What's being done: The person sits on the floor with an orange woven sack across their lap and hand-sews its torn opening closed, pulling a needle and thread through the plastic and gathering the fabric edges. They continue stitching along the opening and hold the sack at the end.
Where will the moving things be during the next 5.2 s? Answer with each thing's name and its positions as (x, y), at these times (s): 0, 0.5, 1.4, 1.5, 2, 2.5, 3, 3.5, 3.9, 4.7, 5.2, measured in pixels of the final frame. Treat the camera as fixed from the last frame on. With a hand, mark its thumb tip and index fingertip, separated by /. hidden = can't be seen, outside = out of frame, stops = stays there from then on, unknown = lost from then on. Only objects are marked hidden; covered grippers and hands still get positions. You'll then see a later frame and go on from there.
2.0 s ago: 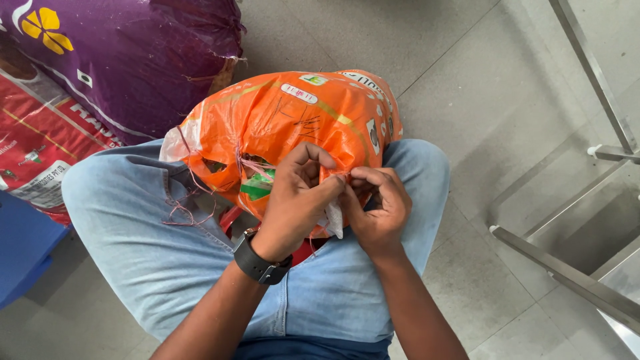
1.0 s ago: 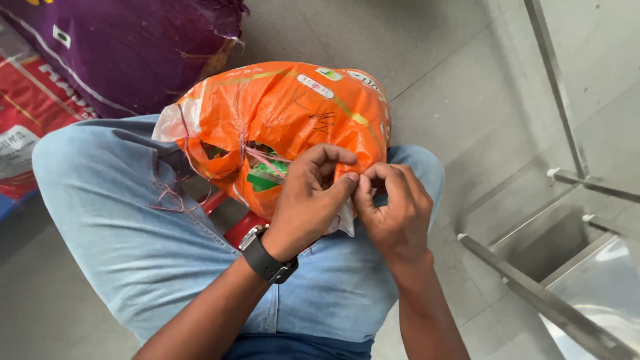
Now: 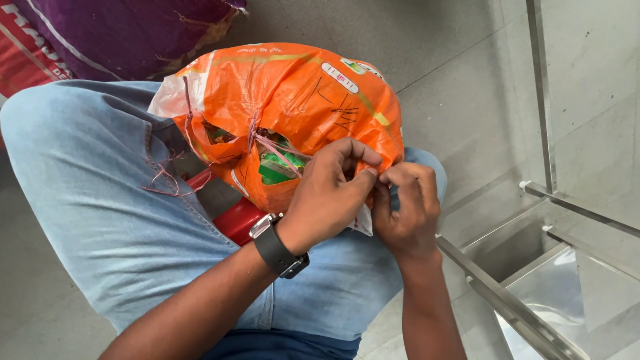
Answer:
orange woven sack: (288, 120) (285, 120) (278, 113) (276, 111) (273, 113) (272, 113) (270, 110) (273, 113) stops
pink plastic twine: (379, 174) (381, 174) (383, 167) (383, 165) (381, 163) (378, 159) (372, 160) (379, 164) (377, 165) (377, 168) (374, 178)
left hand: (371, 169)/(373, 161) (372, 165)/(374, 160) (373, 160)/(366, 154) (374, 158)/(365, 151) (372, 157)/(364, 150) (369, 155)/(362, 149) (369, 156)/(359, 150) (368, 157)/(358, 146) (368, 156)/(358, 145) (365, 157)/(352, 149) (338, 176)/(337, 157)
right hand: (381, 177)/(388, 174) (376, 179)/(408, 189) (379, 167)/(411, 181) (378, 166)/(411, 181) (381, 164)/(402, 175) (377, 161)/(388, 173) (398, 184)/(419, 193) (378, 168)/(416, 172) (378, 166)/(412, 169) (382, 179)/(403, 156) (387, 171)/(393, 166)

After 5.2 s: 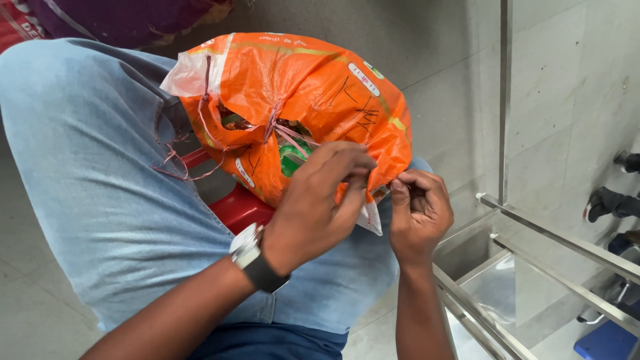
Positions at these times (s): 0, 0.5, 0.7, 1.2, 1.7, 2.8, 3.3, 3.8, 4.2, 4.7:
orange woven sack: (296, 115) (298, 124) (302, 129) (318, 139) (313, 141) (306, 141) (316, 154) (338, 164) (332, 172) (333, 171)
left hand: (364, 183)/(365, 165) (368, 222)/(381, 211) (367, 212)/(380, 200) (362, 195)/(371, 186) (377, 190)/(388, 189) (400, 211)/(400, 194) (384, 189)/(366, 186) (383, 204)/(379, 196) (373, 229)/(395, 211) (376, 185)/(374, 176)
right hand: (397, 182)/(404, 177) (395, 191)/(399, 188) (392, 199)/(396, 196) (387, 209)/(390, 208) (389, 198)/(392, 195) (401, 189)/(405, 184) (398, 197)/(402, 176) (387, 180)/(393, 177) (368, 180)/(388, 170) (387, 198)/(396, 198)

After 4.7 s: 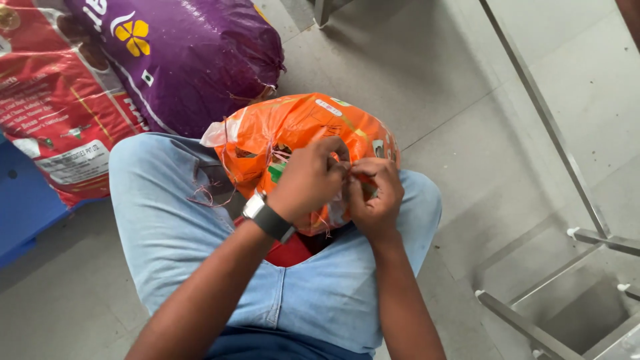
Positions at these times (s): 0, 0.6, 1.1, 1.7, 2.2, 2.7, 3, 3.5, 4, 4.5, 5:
orange woven sack: (303, 155) (292, 154) (292, 154) (292, 153) (288, 153) (290, 154) (295, 155) stops
left hand: (343, 162)/(342, 157) (337, 168)/(329, 165) (336, 174)/(333, 169) (334, 163)/(332, 166) (338, 180)/(342, 172) (348, 169)/(339, 169) (350, 169)/(332, 165) (342, 178)/(348, 168) (347, 175)/(343, 174) (336, 171)/(331, 168) (339, 181)/(339, 173)
right hand: (356, 172)/(359, 168) (351, 172)/(354, 175) (368, 175)/(372, 176) (374, 164)/(378, 171) (373, 158)/(376, 162) (362, 163)/(359, 154) (353, 171)/(350, 162) (354, 163)/(353, 162) (352, 167)/(351, 164) (346, 171)/(346, 167) (347, 177)/(350, 174)

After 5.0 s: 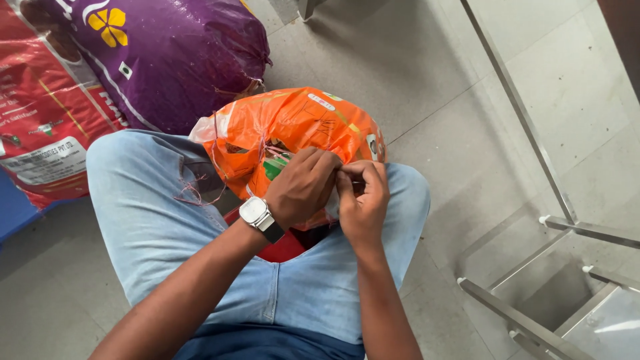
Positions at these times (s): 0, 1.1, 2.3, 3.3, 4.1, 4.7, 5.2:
pink plastic twine: (339, 169) (360, 177) (348, 171) (345, 170) (342, 173) stops
left hand: (333, 179)/(333, 170) (351, 192)/(359, 178) (340, 174)/(343, 167) (341, 176)/(338, 169) (335, 181)/(332, 176) (336, 178)/(338, 168) (320, 177)/(325, 173)
right hand: (341, 174)/(344, 172) (354, 178)/(355, 178) (351, 174)/(351, 171) stops

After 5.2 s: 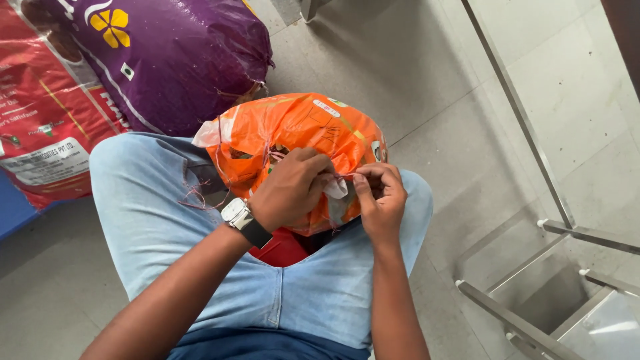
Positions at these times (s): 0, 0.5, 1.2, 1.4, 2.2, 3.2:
orange woven sack: (296, 157) (289, 160) (282, 157) (284, 159) (285, 162) (291, 162)
pink plastic twine: (343, 176) (346, 177) (341, 173) (344, 177) (343, 181) (329, 175)
left hand: (325, 179)/(331, 176) (340, 174)/(329, 174) (337, 176)/(323, 174) (339, 178)/(322, 179) (337, 184)/(326, 185) (208, 118)/(235, 120)
right hand: (356, 175)/(358, 174) (352, 179)/(352, 180) (349, 168)/(355, 180) (347, 171)/(348, 179) (349, 171)/(360, 192) (342, 184)/(381, 159)

